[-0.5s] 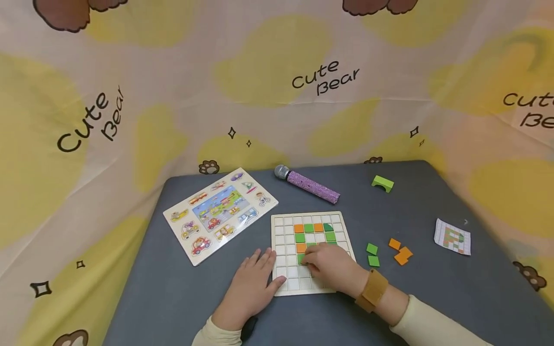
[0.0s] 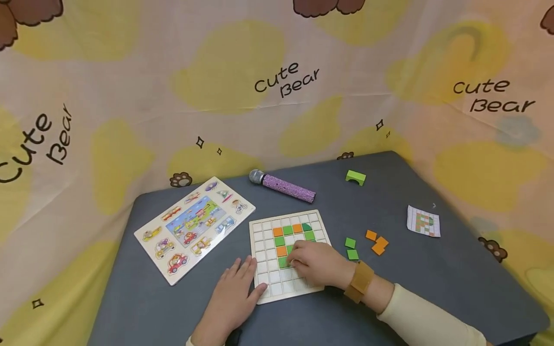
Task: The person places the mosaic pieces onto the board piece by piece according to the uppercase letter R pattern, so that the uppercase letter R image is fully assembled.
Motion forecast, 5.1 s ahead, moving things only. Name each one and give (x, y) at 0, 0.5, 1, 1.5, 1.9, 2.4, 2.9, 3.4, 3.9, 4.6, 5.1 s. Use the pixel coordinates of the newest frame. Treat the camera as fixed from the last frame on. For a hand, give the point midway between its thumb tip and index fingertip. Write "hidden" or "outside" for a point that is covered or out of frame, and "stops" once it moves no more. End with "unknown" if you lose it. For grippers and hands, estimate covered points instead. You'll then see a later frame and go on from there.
orange square tile: (371, 235) (341, 244) (310, 253) (293, 259) stops
orange square tile: (382, 242) (382, 242) (382, 242) (382, 242) (382, 242) (383, 242) (385, 243) (387, 248) (372, 246) (321, 261) (286, 272)

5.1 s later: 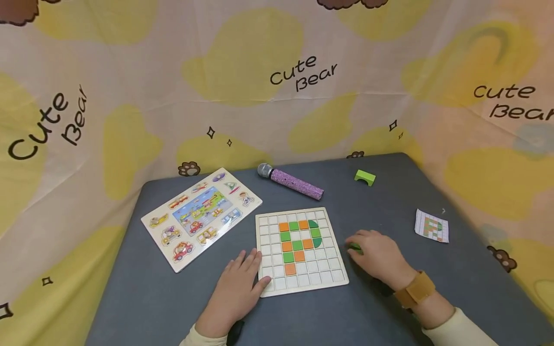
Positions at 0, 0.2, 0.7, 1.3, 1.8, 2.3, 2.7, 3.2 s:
orange square tile: (381, 251) (381, 251) (381, 251) (381, 251) (376, 252) (371, 254) (358, 257) (336, 265)
green square tile: (354, 246) (356, 243) (350, 239) (320, 260) (292, 280) stops
green square tile: (358, 255) (358, 255) (358, 255) (358, 255) (358, 255) (358, 255) (350, 256) (327, 265)
right hand: (341, 250) (355, 250) (340, 247) (286, 289) (333, 261) (360, 254) (348, 258) (330, 263)

